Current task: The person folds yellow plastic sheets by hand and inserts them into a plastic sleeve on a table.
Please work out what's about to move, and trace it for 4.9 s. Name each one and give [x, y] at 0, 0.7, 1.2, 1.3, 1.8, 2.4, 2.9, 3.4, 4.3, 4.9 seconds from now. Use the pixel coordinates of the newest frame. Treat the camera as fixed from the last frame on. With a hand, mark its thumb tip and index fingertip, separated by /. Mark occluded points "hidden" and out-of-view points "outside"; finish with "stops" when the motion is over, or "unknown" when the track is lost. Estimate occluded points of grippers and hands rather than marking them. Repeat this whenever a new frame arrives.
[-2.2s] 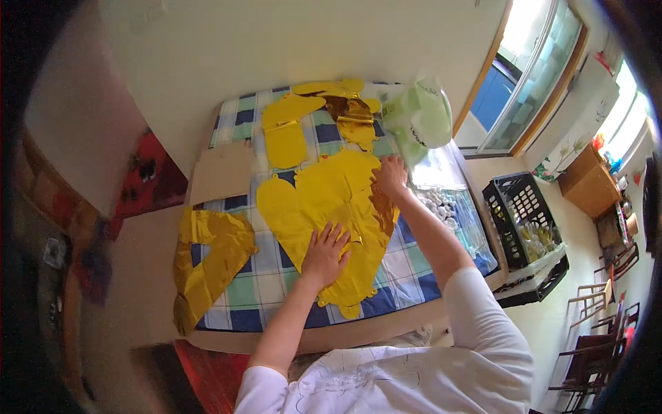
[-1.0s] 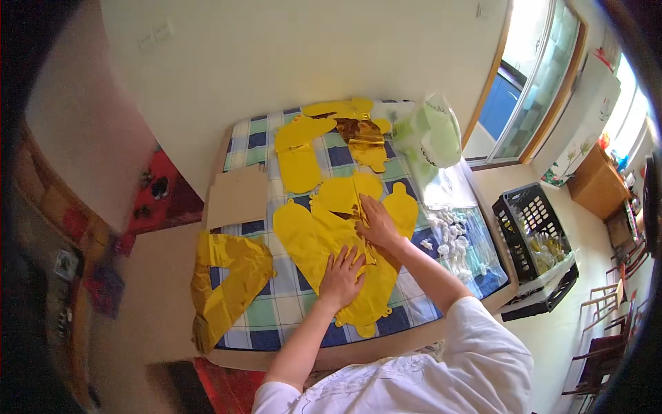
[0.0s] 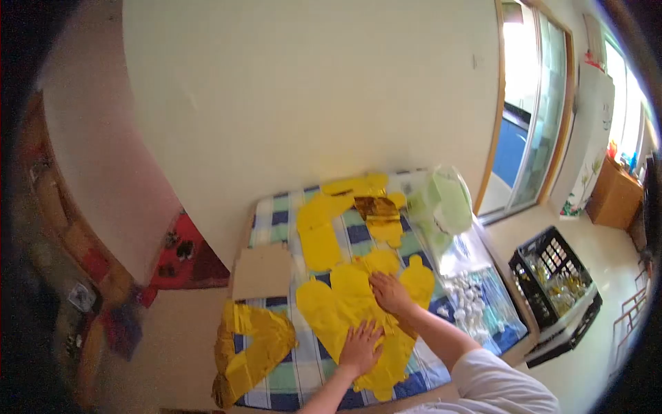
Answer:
left hand: [382, 345]/[380, 328] [381, 345]/[380, 327] [381, 345]/[380, 327] [381, 345]/[380, 327] [380, 345]/[379, 326] [386, 339]/[394, 325] [340, 262]/[353, 248] [313, 366]/[314, 352] [371, 346]/[372, 336] [371, 347]/[372, 336]
right hand: [375, 288]/[371, 278] [386, 262]/[393, 255] [383, 272]/[376, 261] [379, 273]/[369, 261] [559, 371]/[546, 369] [389, 329]/[365, 317] [378, 240]/[366, 221] [430, 322]/[432, 309] [413, 316]/[413, 303] [403, 321]/[397, 307]

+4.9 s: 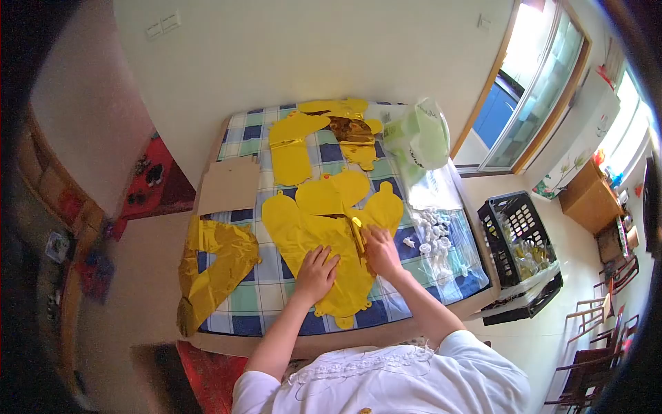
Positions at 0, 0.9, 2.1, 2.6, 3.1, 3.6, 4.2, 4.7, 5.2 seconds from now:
right hand: [368, 245]/[364, 229] [365, 246]/[360, 234] [359, 184]/[368, 180] [348, 206]/[342, 193] [330, 202]/[326, 189] [393, 206]/[397, 190] [348, 212]/[341, 199] [290, 253]/[286, 241] [293, 243]/[289, 228]

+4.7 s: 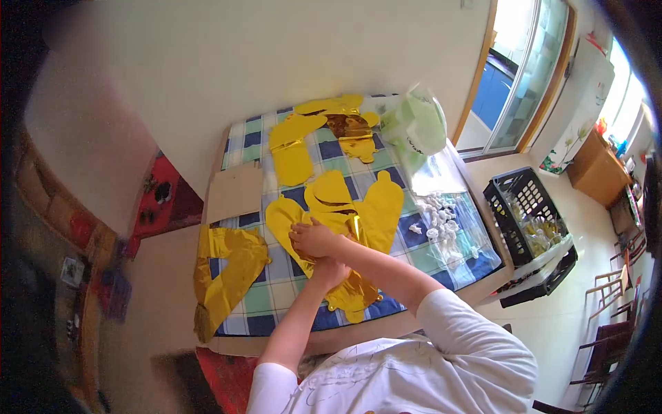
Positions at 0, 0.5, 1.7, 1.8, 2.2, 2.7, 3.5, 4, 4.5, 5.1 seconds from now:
left hand: [352, 260]/[349, 239] [353, 261]/[352, 241] [354, 261]/[354, 242] [354, 260]/[355, 241] [354, 260]/[355, 242] [354, 259]/[355, 241] [355, 260]/[353, 245] [354, 259]/[354, 243] [355, 259]/[354, 246] [352, 224]/[352, 216]
right hand: [299, 251]/[294, 240] [300, 241]/[296, 227] [324, 232]/[318, 216] [359, 204]/[360, 187] [382, 188]/[379, 171] [368, 233]/[364, 208] [364, 233]/[359, 217] [377, 238]/[371, 219] [365, 244]/[360, 228] [367, 246]/[360, 231]

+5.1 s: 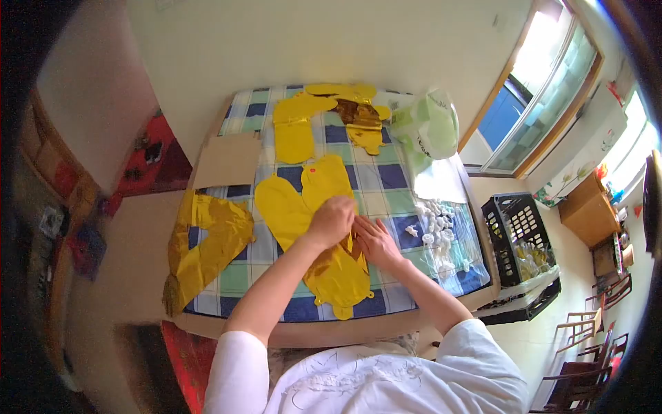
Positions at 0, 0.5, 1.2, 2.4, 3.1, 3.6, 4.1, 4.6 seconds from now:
left hand: [350, 214]/[351, 206] [349, 221]/[352, 208] [342, 232]/[344, 218] [333, 212]/[334, 199] [314, 177]/[302, 173] [321, 177]/[306, 177] [335, 188]/[333, 177] [331, 180]/[305, 163]
right hand: [360, 240]/[356, 223] [359, 239]/[356, 223] [379, 268]/[363, 260] [346, 205]/[344, 188] [338, 206]/[336, 193] stops

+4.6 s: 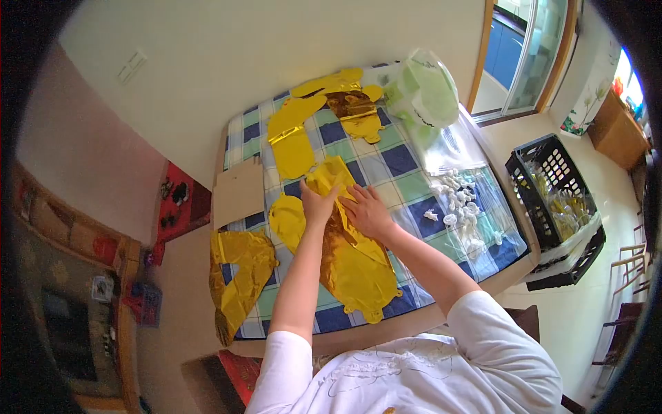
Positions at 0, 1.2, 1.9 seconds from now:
left hand: [334, 186]/[305, 176] [335, 201]/[331, 186] [332, 199]/[327, 184]

